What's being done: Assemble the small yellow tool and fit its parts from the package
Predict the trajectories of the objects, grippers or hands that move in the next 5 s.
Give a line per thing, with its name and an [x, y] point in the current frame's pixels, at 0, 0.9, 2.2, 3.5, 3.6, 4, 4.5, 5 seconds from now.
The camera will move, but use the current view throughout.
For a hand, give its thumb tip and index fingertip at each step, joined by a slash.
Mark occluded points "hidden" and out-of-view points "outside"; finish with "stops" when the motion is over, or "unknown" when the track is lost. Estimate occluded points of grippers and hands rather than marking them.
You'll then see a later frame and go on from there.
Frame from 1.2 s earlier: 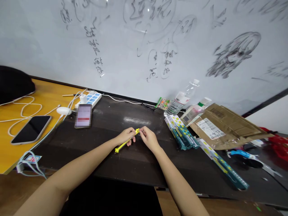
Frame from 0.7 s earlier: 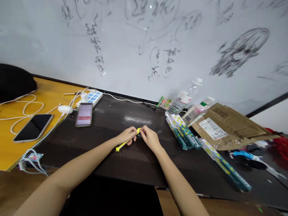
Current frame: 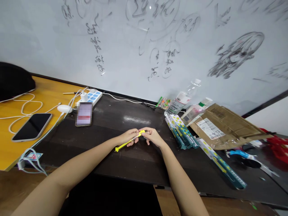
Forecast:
left hand: [141, 133]/[139, 135] [140, 132]/[138, 134] [141, 132]/[137, 134] [139, 127]/[138, 135] [139, 127]/[137, 135] [138, 127]/[137, 132] [137, 126]/[140, 133] [138, 130]/[143, 139]
right hand: [142, 134]/[138, 131] [146, 131]/[146, 130] [141, 132]/[140, 134] [139, 131]/[142, 133] [138, 131]/[142, 133] [138, 130]/[142, 134] [144, 128]/[143, 131] [143, 131]/[139, 130]

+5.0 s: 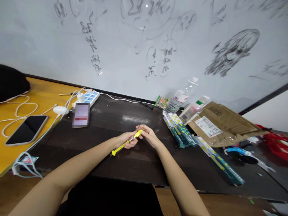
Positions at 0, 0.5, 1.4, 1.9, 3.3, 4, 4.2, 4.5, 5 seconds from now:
small yellow plastic tool: [127, 143] [132, 139] [133, 138] [133, 139] [148, 131] [149, 129] stops
left hand: [137, 131]/[141, 139] [139, 131]/[140, 136] [139, 130]/[138, 134] [139, 130]/[139, 134] [143, 144]/[145, 137] [142, 139]/[142, 135] [142, 137]/[140, 136] [141, 137]/[142, 136] [140, 136]/[143, 135]
right hand: [141, 132]/[138, 130] [144, 129]/[140, 125] [141, 129]/[139, 129] [141, 129]/[142, 124] [155, 121]/[154, 120] [152, 122]/[150, 123] [152, 122]/[151, 124] [153, 122]/[151, 123] [154, 122]/[151, 121]

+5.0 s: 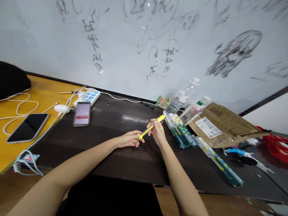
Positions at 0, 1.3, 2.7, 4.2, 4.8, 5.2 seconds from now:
left hand: [141, 135]/[143, 135] [143, 138]/[142, 135] [144, 136]/[144, 137] [146, 142]/[144, 145] [142, 150]/[141, 154] [145, 146]/[139, 147]
right hand: [155, 122]/[152, 121] [155, 122]/[153, 118] [151, 123]/[148, 118] [154, 122]/[151, 118] [154, 121]/[150, 118] [146, 125]/[143, 121]

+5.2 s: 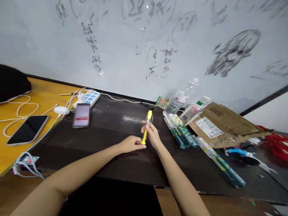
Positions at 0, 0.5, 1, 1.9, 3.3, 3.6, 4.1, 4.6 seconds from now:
small yellow plastic tool: [147, 128] [147, 127] [147, 127] [153, 124] [151, 126] [155, 125] [151, 126] [150, 126]
left hand: [145, 147]/[139, 148] [145, 144]/[139, 146] [145, 144]/[138, 146] [144, 147]/[144, 151] [145, 148]/[139, 153] [145, 153]/[138, 157] [145, 148]/[138, 153] [145, 148]/[138, 153]
right hand: [146, 126]/[143, 122] [147, 125]/[145, 126] [147, 125]/[146, 126] [155, 122]/[150, 122] [153, 123]/[146, 121] [158, 121]/[152, 119] [153, 123]/[147, 121] [153, 122]/[147, 121]

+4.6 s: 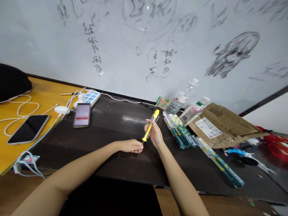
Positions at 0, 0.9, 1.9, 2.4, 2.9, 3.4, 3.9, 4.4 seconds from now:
small yellow plastic tool: [151, 125] [154, 126] [150, 127] [150, 126] [140, 130] [136, 124] [136, 127] [133, 129]
long teal and white package box: [219, 161] [219, 161] [219, 161] [219, 161] [219, 161] [219, 161] [216, 155] [149, 123]
left hand: [146, 148]/[139, 153] [145, 155]/[138, 159] [145, 149]/[138, 154] [146, 150]/[138, 154] [142, 136]/[142, 136] [136, 130]/[133, 133] [136, 130]/[138, 125] [134, 131]/[133, 125]
right hand: [154, 122]/[147, 121] [156, 121]/[151, 121] [150, 123]/[146, 122] [151, 123]/[147, 121] [140, 131]/[135, 128] [163, 125]/[161, 121] [217, 159]/[225, 160] [152, 134]/[155, 129]

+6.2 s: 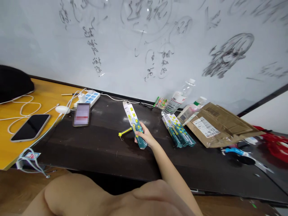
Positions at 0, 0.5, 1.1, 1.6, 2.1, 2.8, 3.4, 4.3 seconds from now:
small yellow plastic tool: [128, 130] [128, 130] [128, 130] [128, 130] [128, 130] [128, 132] [140, 137] [141, 131]
long teal and white package box: [135, 125] [135, 126] [134, 123] [136, 124] [135, 122] [125, 113] [100, 133] [99, 130]
right hand: [135, 132]/[137, 121] [136, 131]/[137, 121] [133, 132]/[136, 120] [135, 130]/[136, 118] [134, 129]/[137, 118] [134, 132]/[133, 127] [139, 131]/[141, 124] [139, 129]/[138, 129]

